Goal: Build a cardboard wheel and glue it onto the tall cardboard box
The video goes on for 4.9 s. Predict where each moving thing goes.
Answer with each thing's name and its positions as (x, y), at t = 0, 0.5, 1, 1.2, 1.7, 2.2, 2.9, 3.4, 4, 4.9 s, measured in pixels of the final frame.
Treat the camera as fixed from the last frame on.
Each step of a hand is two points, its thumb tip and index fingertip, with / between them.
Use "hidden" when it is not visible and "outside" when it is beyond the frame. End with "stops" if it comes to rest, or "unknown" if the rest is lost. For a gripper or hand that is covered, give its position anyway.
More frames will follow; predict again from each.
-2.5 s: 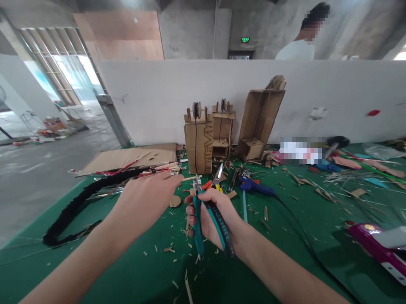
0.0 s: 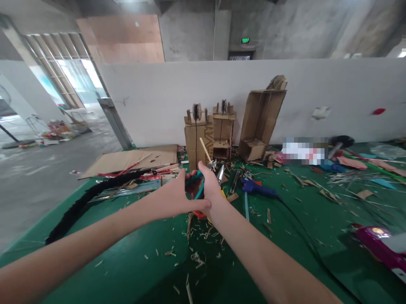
teal-handled cutting pliers: (199, 183) (202, 170) (191, 187) (184, 201) (191, 204) (188, 211) (194, 209) (194, 200) (193, 191) hidden
small wooden stick: hidden (200, 142) (194, 150) hidden hidden hidden (192, 174) (185, 151) (187, 155) (191, 164)
left hand: (203, 200)/(192, 168) (194, 199)/(204, 181) (192, 163)/(182, 150) (193, 143)/(198, 153) (193, 142)/(185, 161) (198, 150)/(191, 167) (192, 142)/(184, 159) (186, 151)/(187, 155) (195, 170)/(201, 168) (191, 161)/(192, 158)

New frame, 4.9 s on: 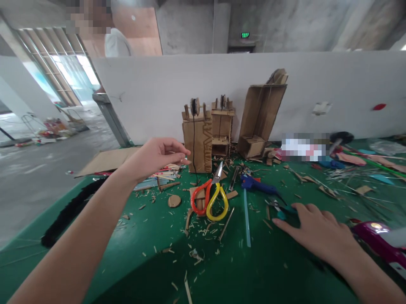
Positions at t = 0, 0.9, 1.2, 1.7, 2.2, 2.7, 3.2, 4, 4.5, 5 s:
small wooden stick: (188, 160) (191, 194) (192, 204) (193, 197) (193, 195) (195, 196) (196, 197) (197, 197) (195, 196) (194, 199)
round cardboard disc: (174, 201) (174, 201) (174, 204) (185, 193) (186, 196) (189, 197) (190, 198) (191, 199) hidden hidden
left hand: (188, 157)/(189, 154) (176, 199)/(183, 188) (175, 202)/(178, 201) (188, 197)/(183, 192) (191, 199)/(191, 197) (192, 199)/(195, 194) (190, 201)/(193, 194) (191, 202)/(194, 193) (185, 198)/(189, 195) (195, 200)/(195, 202)

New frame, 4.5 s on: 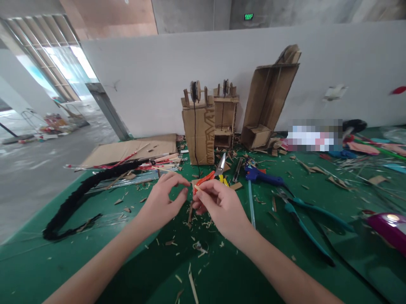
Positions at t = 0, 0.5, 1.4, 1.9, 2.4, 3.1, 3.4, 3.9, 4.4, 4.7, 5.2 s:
small wooden stick: (197, 188) (195, 191) (192, 193) (194, 192) (195, 191) (198, 192) (192, 195) (193, 194) (196, 191) stops
round cardboard disc: hidden hidden hidden hidden hidden (167, 205) (175, 190) (177, 189) (190, 193) (192, 192) (194, 192)
left hand: (187, 190)/(190, 188) (197, 192)/(197, 194) (193, 194)/(192, 196) (196, 192)/(194, 196) (194, 192)/(192, 198) (169, 211)/(165, 207) (180, 193)/(182, 189) (181, 196)/(185, 187) (196, 198)/(201, 190) (194, 197)/(201, 189) (192, 200)/(200, 186)
right hand: (198, 193)/(196, 194) (198, 196)/(197, 198) (191, 196)/(194, 200) (192, 196)/(195, 200) (193, 192)/(196, 198) (198, 195)/(199, 199) (196, 198)/(192, 203) (197, 200)/(193, 202) (200, 198)/(199, 201) (201, 196)/(201, 202) (200, 195)/(201, 204)

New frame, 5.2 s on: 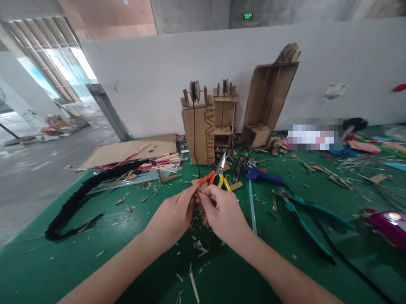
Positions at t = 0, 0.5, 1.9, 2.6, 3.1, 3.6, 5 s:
small wooden stick: (199, 190) (200, 188) (195, 186) (189, 185) (187, 185) (185, 185) (190, 186)
round cardboard disc: (194, 192) (195, 190) (188, 186) (184, 179) (180, 181) (185, 186) (186, 181)
blue hot glue gun: (257, 175) (257, 175) (257, 175) (253, 175) (309, 144) (347, 122) (224, 196)
left hand: (192, 199)/(200, 185) (194, 198)/(198, 184) (189, 190)/(190, 179) (186, 182)/(185, 181) (184, 181)/(183, 169) (188, 183)/(190, 183) (186, 183)/(189, 173)
right hand: (200, 194)/(202, 204) (202, 191)/(199, 198) (205, 182)/(201, 189) (267, 178)/(262, 169) (284, 152)/(303, 141) (286, 136)/(290, 134) (221, 206)/(221, 200)

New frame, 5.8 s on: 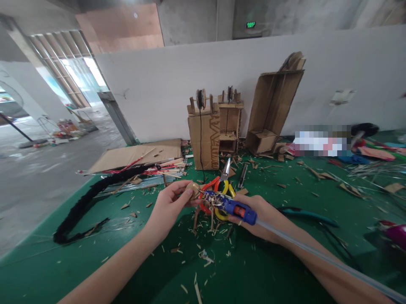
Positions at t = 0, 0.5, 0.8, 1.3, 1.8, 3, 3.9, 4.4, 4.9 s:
blue hot glue gun: (231, 207) (233, 209) (233, 211) (233, 213) (233, 216) (230, 220) stops
left hand: (196, 189)/(196, 184) (197, 189)/(191, 189) (196, 190)/(193, 187) (198, 193)/(191, 194) (200, 193)/(193, 196) (202, 193)/(190, 199) (200, 193)/(189, 199) (201, 194)/(191, 200) (197, 190)/(189, 196)

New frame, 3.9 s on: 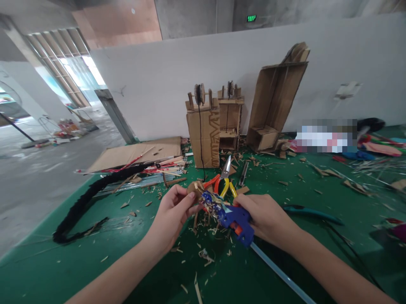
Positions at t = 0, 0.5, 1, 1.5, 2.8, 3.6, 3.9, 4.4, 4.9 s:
small wooden stick: (200, 187) (200, 186) (194, 186) (195, 190) (194, 188) (197, 188) (204, 195) (207, 196) (207, 196)
round cardboard disc: (195, 190) (196, 189) (195, 187) (193, 189) (194, 190) (192, 189) (197, 194) (200, 198) (200, 198)
blue hot glue gun: (231, 219) (230, 219) (231, 219) (232, 219) (262, 167) (257, 168) stops
left hand: (199, 192)/(188, 198) (200, 193)/(190, 199) (196, 189)/(187, 194) (195, 189)/(186, 192) (195, 187)/(188, 190) (195, 192)/(185, 191) (199, 198)/(194, 197) (202, 200)/(207, 195) (202, 199)/(208, 197)
right hand: (242, 216)/(237, 212) (240, 216)/(237, 212) (241, 215)/(238, 212) (240, 216)/(240, 213) (272, 171)/(269, 162) (209, 203)/(215, 202) (210, 202)/(212, 208) (214, 200)/(214, 208) (214, 201)/(214, 209)

